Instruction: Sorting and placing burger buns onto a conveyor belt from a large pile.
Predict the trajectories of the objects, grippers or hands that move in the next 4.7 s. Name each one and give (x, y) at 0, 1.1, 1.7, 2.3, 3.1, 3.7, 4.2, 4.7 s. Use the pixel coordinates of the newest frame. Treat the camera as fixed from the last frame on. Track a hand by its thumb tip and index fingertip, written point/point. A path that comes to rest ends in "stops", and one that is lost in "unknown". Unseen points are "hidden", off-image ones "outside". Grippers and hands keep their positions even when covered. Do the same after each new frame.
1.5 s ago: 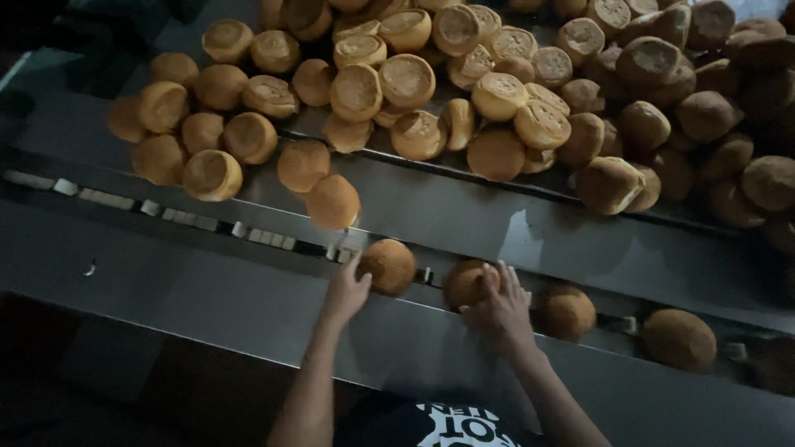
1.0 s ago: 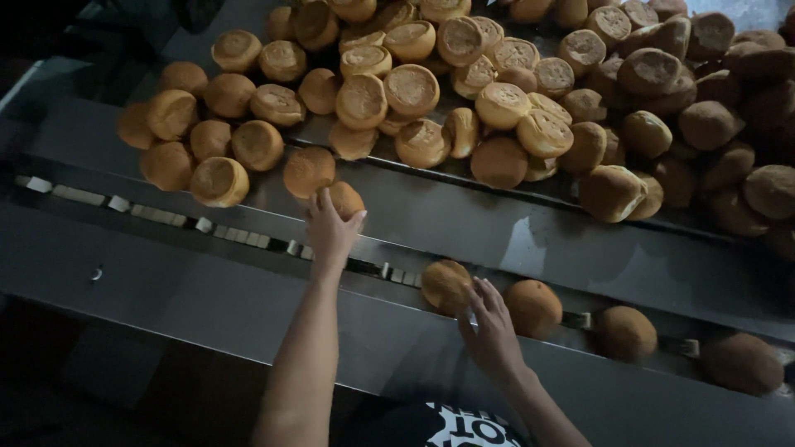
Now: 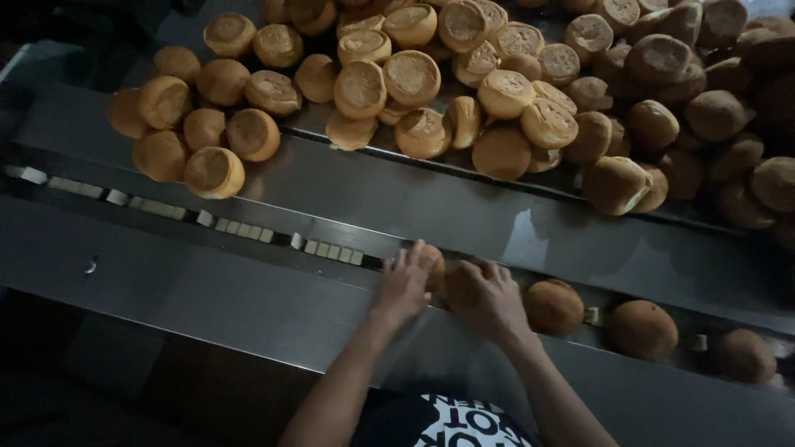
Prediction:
golden burger bun: (470, 286) (485, 221) (485, 221) (485, 221) (485, 221) (485, 221) hidden hidden
golden burger bun: (426, 266) (442, 277) (677, 356) (677, 356) (677, 356) (677, 356) (677, 356) hidden
golden burger bun: (214, 173) (190, 152) (235, 168) outside stops
golden burger bun: (502, 153) (502, 153) (477, 150) (480, 212) (581, 293) outside stops
golden burger bun: (616, 185) (616, 185) (616, 185) (616, 185) (616, 185) (611, 220) (590, 296) (717, 327)
golden burger bun: (424, 133) (424, 133) (424, 133) (424, 133) (424, 133) (461, 168) (446, 255) (500, 301)
golden burger bun: hidden hidden hidden hidden hidden hidden (454, 218) (504, 239)
left hand: (427, 296)/(436, 260) (239, 190)/(190, 170) (270, 216)/(273, 207) (367, 281)/(362, 253) (427, 193)/(413, 163) (462, 188)/(446, 164) (413, 260)/(416, 257) (458, 277)/(451, 277)
right hand: (452, 310)/(463, 265) (433, 283)/(456, 237) (470, 171)/(497, 134) (487, 237)/(524, 213) (548, 306)/(556, 287) (580, 246)/(605, 209) (535, 320)/(524, 291) (507, 272)/(506, 238)

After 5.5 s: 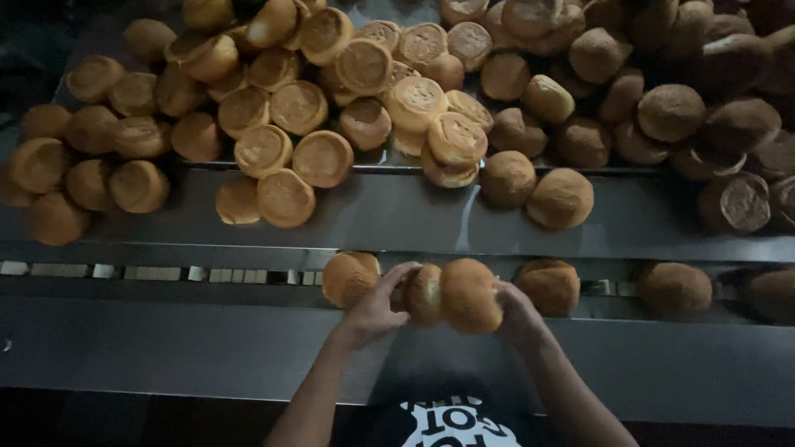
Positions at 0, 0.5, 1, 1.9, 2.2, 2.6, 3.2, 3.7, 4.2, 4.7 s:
golden burger bun: (472, 296) (507, 279) (697, 255) (697, 255) (697, 255) (697, 255) hidden hidden hidden hidden
golden burger bun: (425, 294) (331, 300) (391, 270) (505, 264) (505, 264) (505, 264) (505, 264) (505, 264) (505, 264) hidden
golden burger bun: (508, 179) (508, 179) (508, 179) (377, 247) (301, 267) (347, 267) (522, 269) stops
golden burger bun: (560, 199) (560, 199) (560, 199) (451, 272) (389, 267) (578, 263) stops
golden burger bun: (457, 139) (457, 139) (457, 139) (457, 139) (457, 139) (457, 139) (457, 139) (450, 179) (457, 221) (423, 277)
golden burger bun: (417, 104) (417, 104) (417, 104) (417, 104) (417, 104) (417, 104) (417, 104) (411, 151) (363, 163) (283, 237)
golden burger bun: hidden hidden hidden (389, 170) (389, 170) (389, 170) (389, 170) (389, 170) (352, 185) (309, 203)
left hand: (406, 323)/(420, 264) (333, 325)/(336, 276) (395, 292)/(380, 254) (374, 268)/(373, 235) (317, 275)/(291, 250) (346, 264)/(341, 246) (425, 199)/(402, 207) (427, 178)/(401, 195) (364, 174)/(356, 171) (293, 251)/(282, 237)
right hand: (483, 292)/(471, 293) (508, 279)/(496, 279) (556, 233)/(587, 200) (446, 314)/(436, 264) (380, 302)/(366, 263) (406, 228)/(420, 186) (446, 204)/(462, 163) (439, 209)/(437, 177) (473, 221)/(468, 215) (441, 260)/(453, 250)

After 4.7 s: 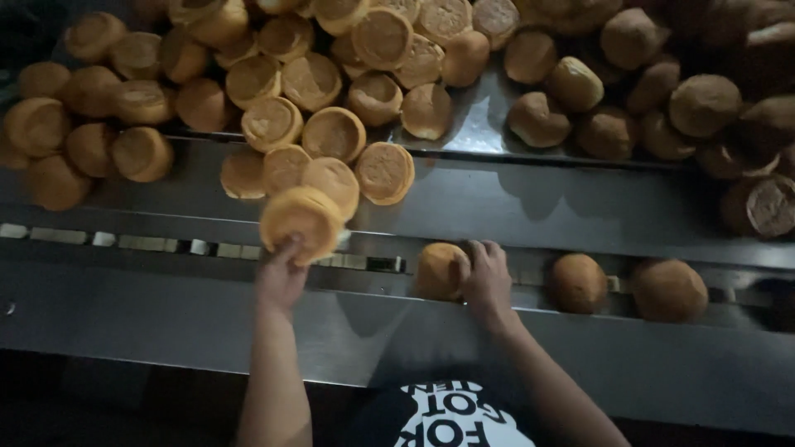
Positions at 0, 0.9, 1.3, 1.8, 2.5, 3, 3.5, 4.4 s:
golden burger bun: (441, 271) (529, 263) (529, 263) (529, 263) (529, 263) hidden hidden hidden
golden burger bun: (301, 225) (336, 249) (385, 254) (498, 297) (498, 297) (498, 297) (498, 297) hidden
golden burger bun: (328, 189) (417, 236) (473, 268) (605, 304) (605, 304) (605, 304) (605, 304) hidden
golden burger bun: (384, 173) (384, 173) (384, 173) (397, 169) (388, 263) stops
golden burger bun: (287, 170) (287, 170) (287, 170) (288, 171) (330, 195) (331, 188) (333, 243) (403, 273)
golden burger bun: (334, 135) (334, 135) (334, 135) (334, 135) (334, 135) (404, 182) (396, 266) (396, 266)
golden burger bun: (272, 124) (272, 124) (272, 124) (272, 124) (272, 124) (272, 124) (272, 124) (288, 176)
left hand: (302, 233)/(291, 218) (381, 280)/(371, 253) (431, 278)/(403, 250) (330, 208)/(293, 170) (337, 224)/(327, 189) (312, 189)/(318, 183) (309, 218)/(318, 229) (340, 196)/(320, 157)
right hand: (453, 250)/(465, 239) (442, 231)/(441, 222) (491, 246)/(506, 235) (405, 187)/(403, 169) (407, 244)/(416, 219) (405, 179)/(415, 163) (432, 251)/(446, 241) (399, 278)/(393, 250)

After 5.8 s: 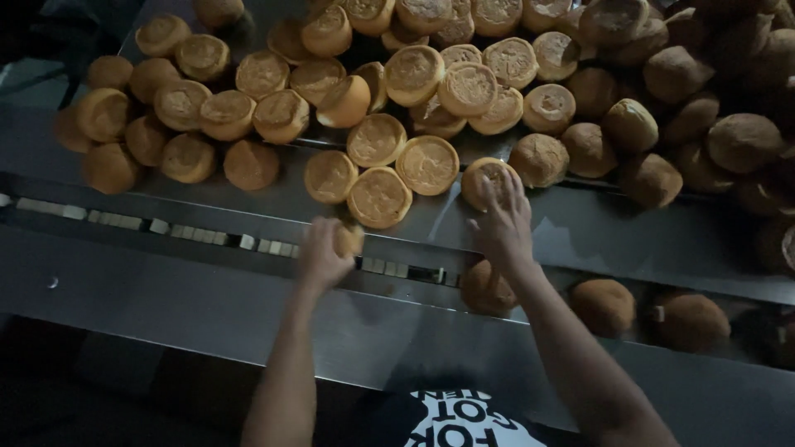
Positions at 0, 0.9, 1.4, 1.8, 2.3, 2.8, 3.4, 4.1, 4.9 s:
golden burger bun: (345, 240) (543, 266) (543, 266) (543, 266) (543, 266) (543, 266) hidden hidden hidden
golden burger bun: (488, 184) (418, 262) (426, 250) stops
golden burger bun: (427, 165) (427, 165) (427, 164) (454, 203) (414, 269) (471, 277) stops
golden burger bun: (379, 197) (379, 197) (382, 194) (371, 201) (326, 210) (331, 244) (312, 224) (325, 257) (419, 265)
golden burger bun: (330, 176) (330, 176) (330, 176) (330, 176) (376, 211) (379, 252) (457, 281) outside outside
golden burger bun: (375, 140) (375, 140) (375, 140) (375, 140) (380, 149) (350, 181) (320, 189) (413, 193) (598, 267)
left hand: (348, 254)/(338, 223) (355, 267)/(347, 254) (393, 221)/(376, 176) (368, 220)/(370, 184) (313, 214)/(316, 201) (300, 250)/(324, 239) (283, 229)/(300, 217) (316, 258)/(306, 258) (428, 290)/(422, 263)
right hand: (473, 220)/(484, 177) (405, 253)/(409, 247) (431, 200)/(415, 156) (465, 197)/(462, 202) (430, 248)/(441, 250) (424, 261)/(425, 220) (465, 311)/(449, 259) (410, 238)/(401, 196) (521, 294)/(517, 280)

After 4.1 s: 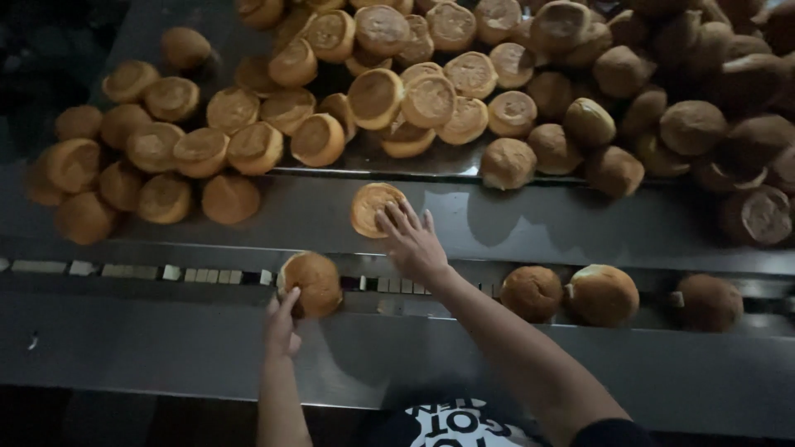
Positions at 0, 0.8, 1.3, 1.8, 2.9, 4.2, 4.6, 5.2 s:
golden burger bun: (309, 284) (402, 280) (453, 281) (453, 281) (453, 281) hidden hidden hidden
golden burger bun: (378, 210) (557, 259) (731, 201) (731, 201) (731, 201) hidden hidden hidden
golden burger bun: (508, 164) (508, 164) (504, 159) (427, 217) (538, 281) hidden hidden hidden
golden burger bun: (553, 149) (553, 149) (553, 149) (548, 142) (449, 281) (574, 274) stops
golden burger bun: (614, 171) (614, 171) (614, 171) (614, 171) (619, 169) (370, 240) (434, 259) outside
golden burger bun: (589, 123) (589, 123) (589, 123) (589, 123) (589, 123) (570, 107) (563, 174) (573, 273)
left hand: (299, 286)/(290, 287) (414, 303)/(405, 278) (460, 253)/(450, 227) (439, 238)/(428, 196) (466, 300)/(442, 265) (386, 255)/(376, 235) (431, 281)/(416, 255) (446, 161)/(433, 129)
right hand: (391, 254)/(376, 215) (505, 296)/(500, 282) (485, 184)/(511, 145) (528, 155)/(548, 130) (603, 191)/(623, 172) (535, 162)/(553, 122) (573, 197)/(572, 198) (579, 283)/(579, 282)

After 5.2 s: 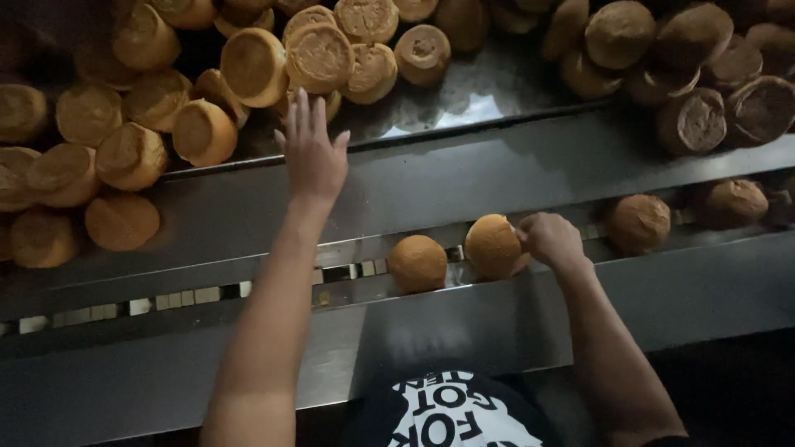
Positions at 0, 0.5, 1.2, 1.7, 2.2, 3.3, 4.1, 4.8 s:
golden burger bun: (494, 246) (577, 195) outside outside outside outside hidden hidden
golden burger bun: (311, 107) (324, 97) (388, 158) (381, 280) (468, 231) (618, 220) stops
golden burger bun: (693, 122) (693, 122) (697, 111) (610, 156) (567, 245) hidden (739, 210) (739, 210)
golden burger bun: hidden hidden hidden hidden hidden (426, 215) (473, 248) hidden
golden burger bun: hidden hidden (774, 137) (774, 137) (774, 137) (617, 167) (519, 233) (519, 233)
golden burger bun: hidden hidden hidden (757, 63) (757, 63) (757, 63) (686, 147) (447, 257)
left hand: (347, 132)/(320, 96) (343, 84)/(317, 29) (390, 155)/(390, 164) (373, 283)/(380, 278) (464, 263)/(455, 221) (428, 246)/(420, 231) (466, 272)/(471, 238) (389, 290)/(379, 271)
right hand: (520, 236)/(521, 233) (546, 239)/(549, 205) (653, 137)/(714, 91) (628, 133)/(616, 141) (555, 220)/(560, 219) (671, 171)/(656, 165) (652, 163)/(695, 121) (450, 231)/(454, 225)

